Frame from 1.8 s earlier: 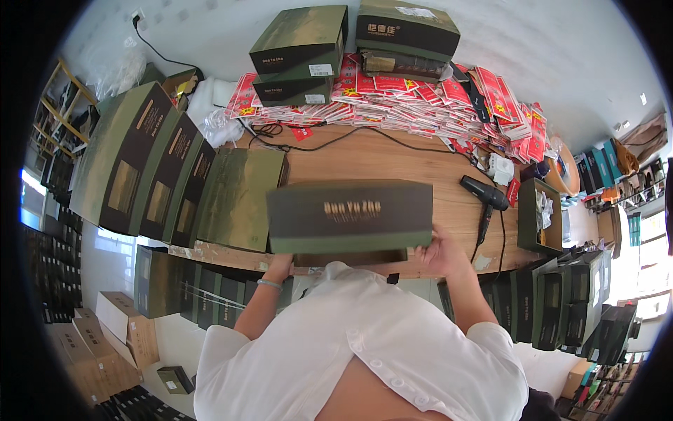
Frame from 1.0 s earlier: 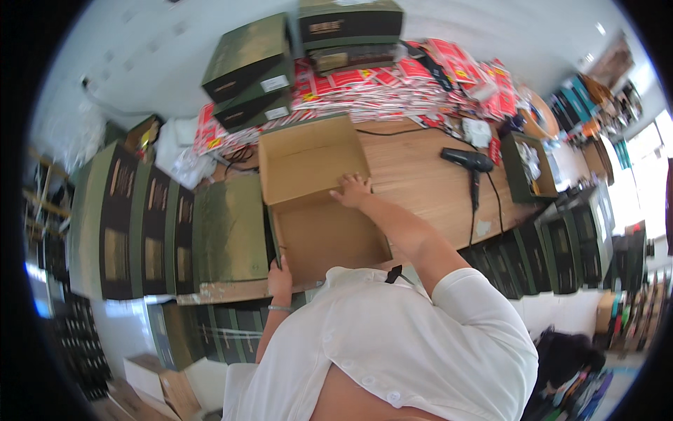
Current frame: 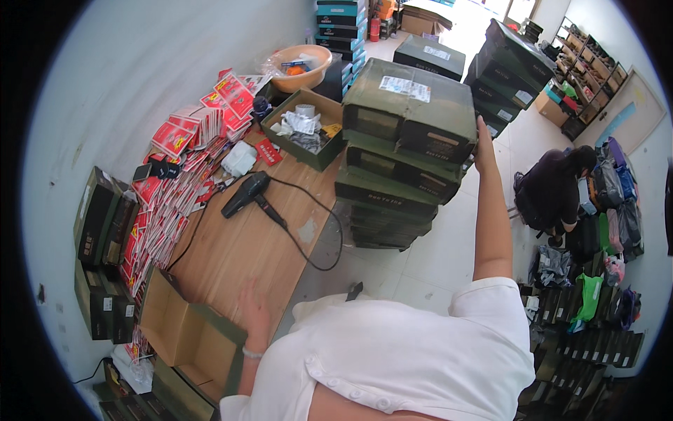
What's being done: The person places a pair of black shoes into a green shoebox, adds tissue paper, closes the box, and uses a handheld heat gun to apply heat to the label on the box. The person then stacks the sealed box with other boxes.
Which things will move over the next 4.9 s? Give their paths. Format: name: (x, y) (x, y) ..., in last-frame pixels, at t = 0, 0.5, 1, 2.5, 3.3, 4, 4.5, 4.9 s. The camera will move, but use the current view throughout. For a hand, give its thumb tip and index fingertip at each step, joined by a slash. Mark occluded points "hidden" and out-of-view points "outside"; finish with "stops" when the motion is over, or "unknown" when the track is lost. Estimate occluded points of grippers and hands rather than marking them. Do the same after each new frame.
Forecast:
green shoebox with shipping label: (410, 108) (404, 111) (381, 120) (232, 260) (194, 251) (177, 244) stops
left hand: (261, 297)/(253, 283) (355, 260)/(358, 249) (336, 184)/(333, 181) (217, 281)/(225, 283) (181, 305)/(194, 296) (261, 310)/(260, 305) (266, 310)/(265, 301) (264, 311)/(262, 299)
right hand: (478, 118)/(469, 122) (467, 90)/(455, 95) (444, 135)/(449, 143) (306, 241)/(310, 248) (239, 217)/(232, 222) (266, 260)/(241, 241) (272, 300)/(276, 293) (250, 282)/(269, 283)

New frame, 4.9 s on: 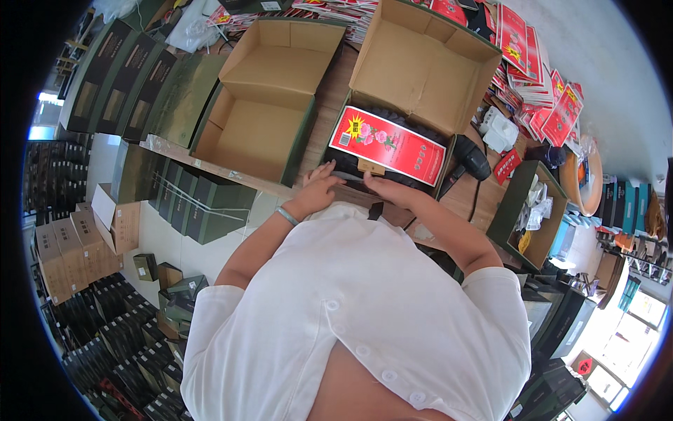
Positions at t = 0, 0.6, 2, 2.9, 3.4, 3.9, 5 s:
patterned tissue paper: hidden (395, 157) (254, 72) (250, 88) (256, 88) (254, 91) (241, 90)
black shoe: (363, 171) (363, 171) (363, 171) (363, 171) (363, 171) (363, 171) (394, 171)
left hand: (329, 193)/(342, 186) (329, 192)/(337, 179) (224, 123)/(225, 124) (223, 150)/(221, 141) (234, 142)/(232, 137) (241, 157)/(247, 132) (239, 171)/(240, 164)
right hand: (362, 175)/(362, 186) (509, 167)/(438, 135) outside (290, 61)/(289, 42) (257, 129)/(253, 107) (266, 157)/(258, 127) (405, 192)/(396, 158)

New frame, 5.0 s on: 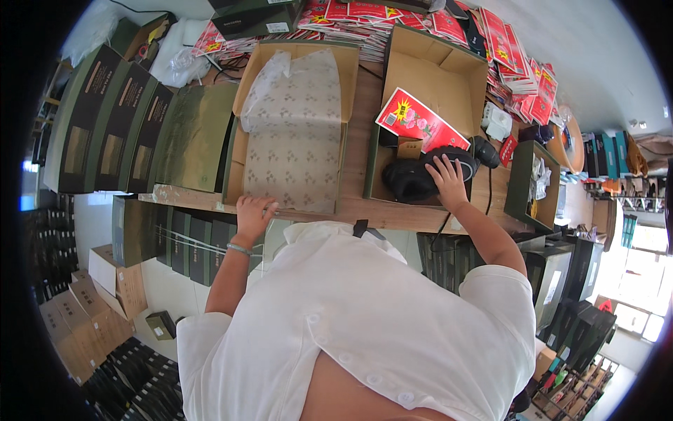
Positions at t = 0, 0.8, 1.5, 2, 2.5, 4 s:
black shoe: (426, 176) (281, 167) (284, 194) (287, 191) (287, 191) (285, 199)
black shoe: hidden hidden (412, 147) (412, 147) (412, 147) (282, 159)
long red printed packet: (421, 123) (421, 123) (421, 123) (418, 129) (437, 90) (415, 94)
left hand: (277, 207)/(274, 199) (285, 208)/(243, 195) (277, 209)/(273, 200) (273, 208)/(272, 199) (272, 206)/(272, 196) (283, 203)/(279, 197)
right hand: (439, 192)/(429, 164) (291, 171)/(291, 144) (329, 148)/(334, 128) (434, 132)/(441, 129) (440, 108)/(442, 105) (295, 167)/(289, 139)

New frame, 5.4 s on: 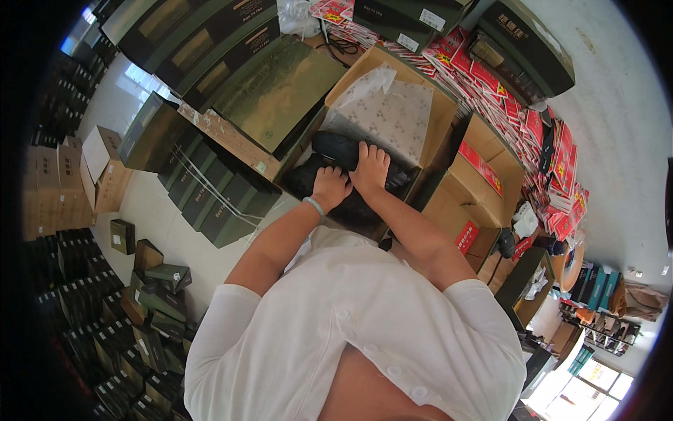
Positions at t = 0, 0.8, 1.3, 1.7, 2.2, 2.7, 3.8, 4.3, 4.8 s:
long red printed packet: (481, 168) (481, 168) (481, 168) (481, 168) (481, 168) (475, 162) (366, 134) (368, 148) (369, 148)
small red card: (466, 237) (466, 237) (460, 233) (443, 171) hidden hidden hidden hidden hidden
left hand: (349, 186)/(343, 179) (334, 178)/(353, 154) (333, 177)/(352, 153) (336, 179)/(354, 155) (335, 180)/(353, 155) (331, 182)/(350, 157) (344, 183)/(360, 158) (344, 183)/(363, 160) (342, 114)/(339, 104)
right hand: (352, 171)/(362, 143) (392, 178)/(397, 159) (445, 234)/(467, 240) (440, 183)/(442, 182) (441, 156)/(457, 146) (471, 167)/(471, 157) (378, 136)/(377, 134) (370, 153)/(368, 152) (408, 158)/(421, 159)

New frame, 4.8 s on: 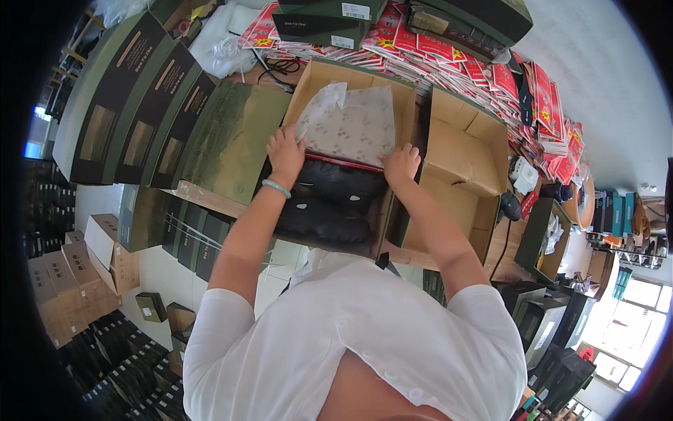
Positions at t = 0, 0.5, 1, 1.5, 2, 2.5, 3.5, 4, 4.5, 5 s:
green shoebox: (339, 165) (339, 165) (339, 165) (339, 165) (339, 165) (339, 165) (337, 187) (333, 177) (290, 146) (323, 159)
patterned tissue paper: (348, 124) (351, 130) (336, 180) (329, 209) (332, 200) (335, 195) hidden hidden hidden hidden
left hand: (303, 140)/(296, 131) (300, 128)/(293, 127) (290, 186)/(287, 162) (266, 235)/(274, 225) (300, 244)/(295, 233) (303, 235)/(295, 227) (258, 204)/(270, 201) (272, 194)/(276, 194) (277, 203)/(283, 198) (380, 230)/(367, 213)
right hand: (383, 157)/(397, 153) (396, 159)/(401, 156) (378, 208)/(399, 181) (386, 252)/(376, 244) (339, 259)/(347, 248) (363, 207)/(365, 222) (391, 206)/(394, 197) (384, 216)/(399, 207) (258, 230)/(261, 192) (486, 160)/(494, 159)

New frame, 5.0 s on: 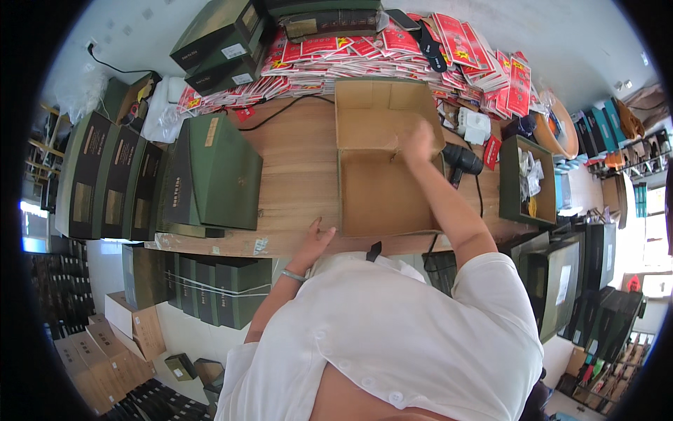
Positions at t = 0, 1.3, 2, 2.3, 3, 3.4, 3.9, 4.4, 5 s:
green shoebox with shipping label: (389, 161) (377, 178) (301, 145) (341, 161) (326, 153) (324, 152) (322, 151) (324, 145) (323, 144)
black hair dryer: (462, 161) (462, 161) (455, 160) (454, 155) (459, 160) (424, 161) (422, 163) (423, 169) (424, 161)
left hand: (330, 231)/(318, 219) (327, 195)/(315, 189) (323, 161)/(285, 119) (351, 214)/(340, 150) (324, 204)/(340, 158) (321, 205)/(333, 156) (319, 202)/(332, 152) (315, 197)/(329, 147) (315, 197)/(328, 147)
right hand: (408, 124)/(416, 120) (426, 202)/(423, 202) (440, 185)/(450, 186) (443, 174)/(443, 176) (461, 198)/(458, 197) (423, 202)/(431, 190) (420, 203)/(429, 190) (421, 215)/(431, 201) (424, 208)/(431, 199)

